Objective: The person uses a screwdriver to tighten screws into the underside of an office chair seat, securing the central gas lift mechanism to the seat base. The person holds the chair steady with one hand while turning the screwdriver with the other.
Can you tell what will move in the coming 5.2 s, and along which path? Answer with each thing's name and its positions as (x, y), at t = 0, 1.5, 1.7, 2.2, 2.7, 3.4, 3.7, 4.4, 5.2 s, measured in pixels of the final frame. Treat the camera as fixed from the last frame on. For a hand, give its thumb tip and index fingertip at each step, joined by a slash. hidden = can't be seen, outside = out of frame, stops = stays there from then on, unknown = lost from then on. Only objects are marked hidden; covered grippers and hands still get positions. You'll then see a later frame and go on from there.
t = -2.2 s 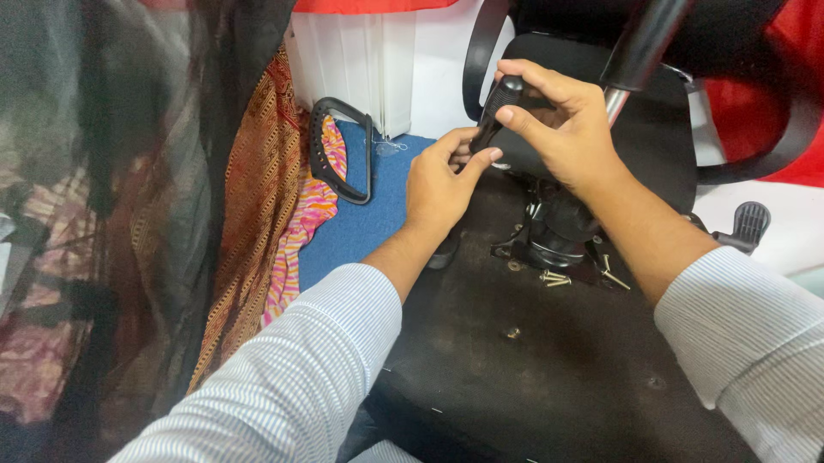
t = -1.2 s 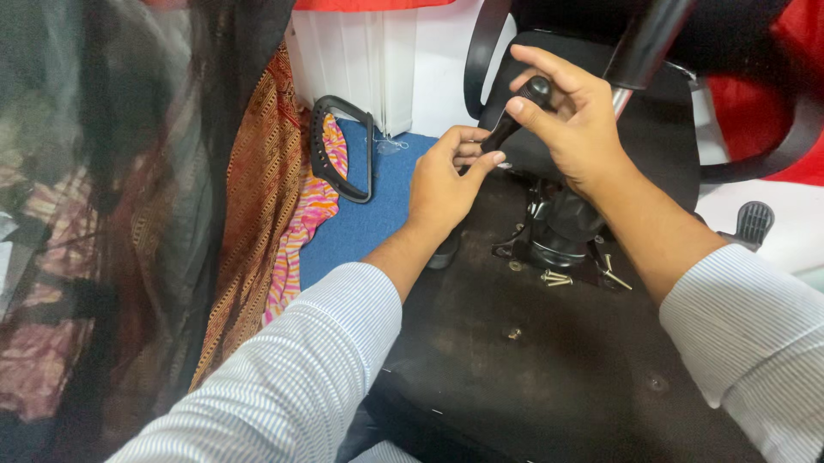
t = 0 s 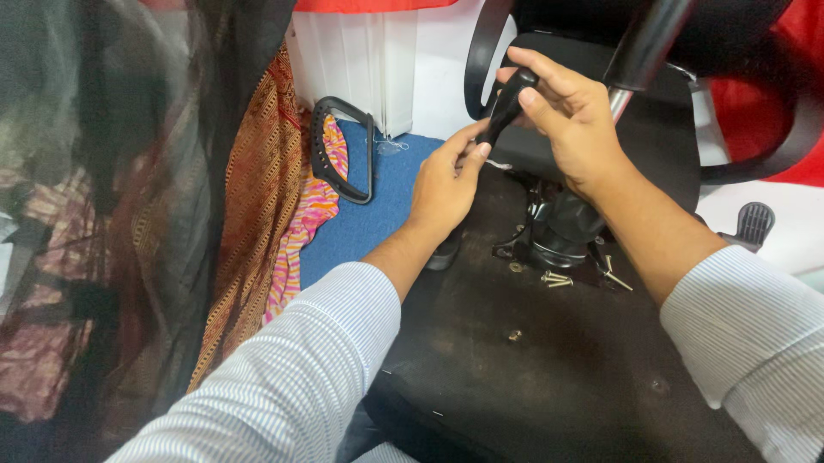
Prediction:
left hand: (488, 150)/(486, 124) (487, 145)/(485, 128) (500, 155)/(479, 141) (497, 151)/(483, 131) (501, 155)/(485, 137) (499, 158)/(475, 137) (492, 144)/(484, 124) (501, 154)/(485, 134) (489, 144)/(485, 124)

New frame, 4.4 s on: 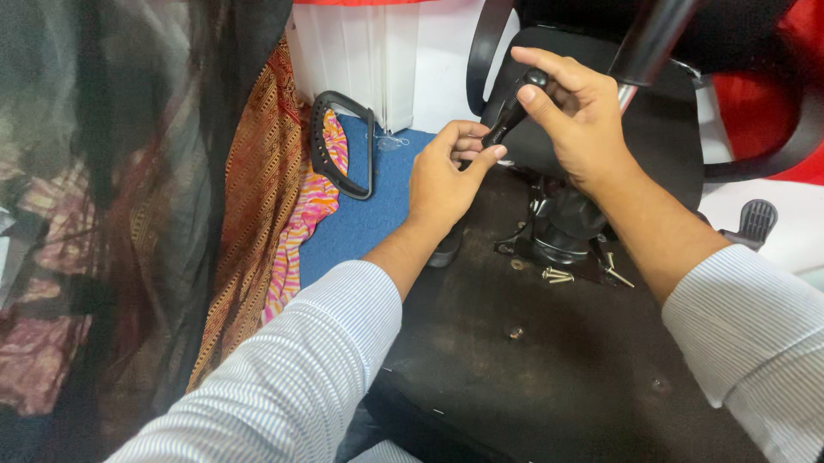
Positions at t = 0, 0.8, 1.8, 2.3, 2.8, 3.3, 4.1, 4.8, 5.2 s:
black-handled screwdriver: (506, 118) (502, 111) (502, 109) (503, 111) (524, 116) (526, 134) (545, 134) stops
left hand: (503, 151)/(487, 131) (491, 141)/(487, 120) (488, 140)/(488, 122) (491, 145)/(489, 124) (448, 189)/(455, 168) (471, 192)/(453, 194) (542, 243)/(537, 240) (596, 326)/(594, 300) (630, 349)/(627, 331)
right hand: (516, 91)/(516, 56) (523, 87)/(515, 48) (526, 88)/(520, 46) (520, 95)/(517, 50) (552, 72)/(557, 37) (533, 88)/(531, 63) (554, 83)/(552, 68) (565, 80)/(567, 65) (563, 79)/(564, 67)

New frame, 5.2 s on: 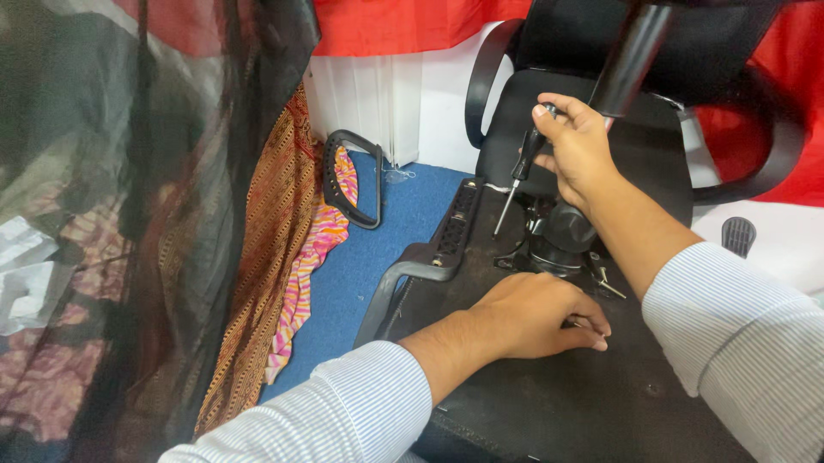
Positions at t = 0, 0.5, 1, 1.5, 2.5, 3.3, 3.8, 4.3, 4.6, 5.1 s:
black-handled screwdriver: (524, 163) (525, 164) (525, 164) (524, 162) (523, 150) (533, 151) (645, 169) (735, 212) (790, 238) (762, 241)
left hand: (603, 350)/(601, 335) (609, 357)/(605, 341) (604, 348)/(603, 315) (597, 337)/(592, 302) (592, 273)/(541, 199) (586, 257)/(543, 211) (590, 268)/(549, 217) (592, 280)/(543, 223) (590, 274)/(548, 220) (596, 282)/(551, 224)
right hand: (536, 111)/(537, 101) (535, 113)/(536, 101) (534, 114)/(536, 102) (538, 112)/(538, 99) (550, 98)/(548, 88) (568, 101)/(567, 89) (725, 130)/(723, 116) unknown

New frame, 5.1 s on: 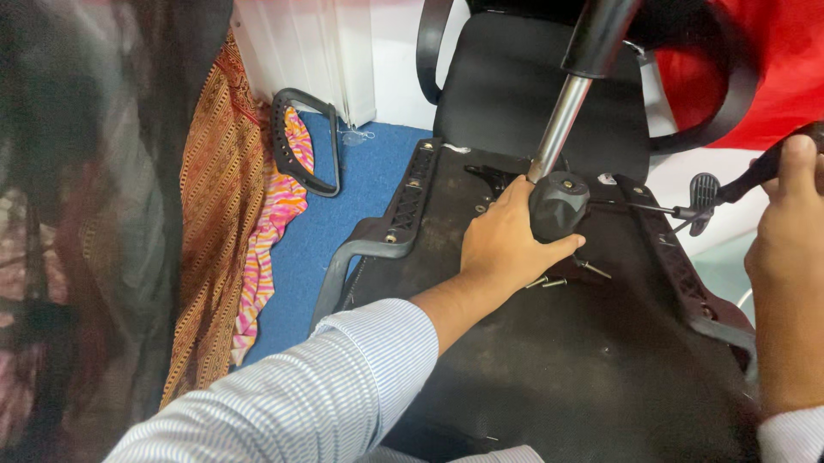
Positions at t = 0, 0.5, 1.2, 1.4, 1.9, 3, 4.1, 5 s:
left hand: (578, 242)/(529, 183) (581, 229)/(533, 180) (630, 181)/(601, 189) (663, 180)/(582, 215) (639, 185)/(571, 206) (618, 182)/(575, 202) stops
right hand: (804, 145)/(786, 141) (805, 153)/(801, 137) (785, 129)/(805, 101) (761, 146)/(781, 115) (751, 159)/(810, 110) (765, 157)/(798, 127) (748, 157)/(782, 131) (751, 158)/(788, 129)

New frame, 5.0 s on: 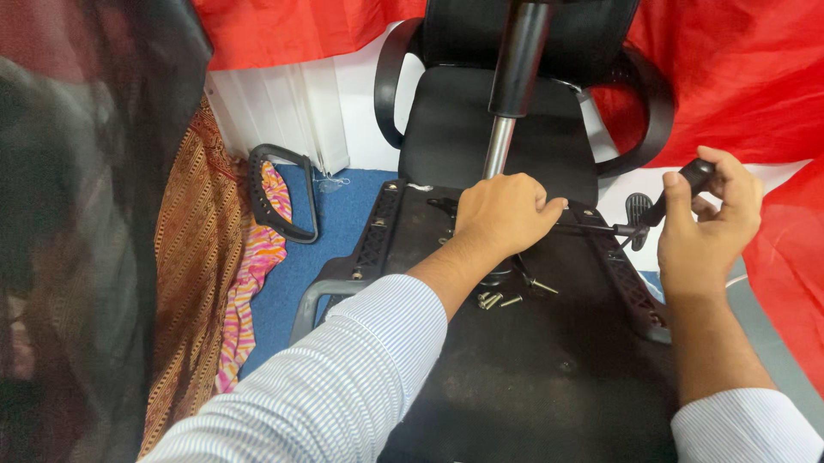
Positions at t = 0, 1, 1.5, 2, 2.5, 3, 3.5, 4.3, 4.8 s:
right hand: (675, 181)/(701, 154) (681, 172)/(698, 147) (685, 176)/(703, 144) (686, 177)/(697, 145) (676, 177)/(690, 143) (687, 181)/(698, 151) (688, 178)/(700, 149) (703, 180)/(716, 148) (701, 182)/(711, 153)

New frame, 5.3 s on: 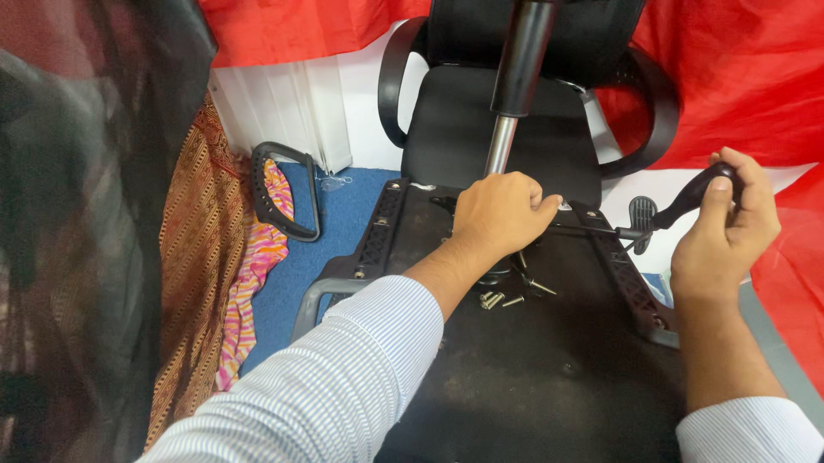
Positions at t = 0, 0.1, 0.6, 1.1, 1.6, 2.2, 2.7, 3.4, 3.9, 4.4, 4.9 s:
left hand: (557, 202)/(519, 225) (557, 202)/(519, 225) (550, 192)/(520, 217) (533, 181)/(519, 209) (537, 185)/(520, 210) (548, 188)/(530, 213) stops
right hand: (713, 179)/(721, 153) (698, 185)/(714, 163) (692, 179)/(712, 156) (701, 178)/(720, 153) (699, 179)/(714, 152) (701, 185)/(717, 157) (706, 182)/(725, 156) (707, 183)/(729, 148) (704, 185)/(726, 154) stops

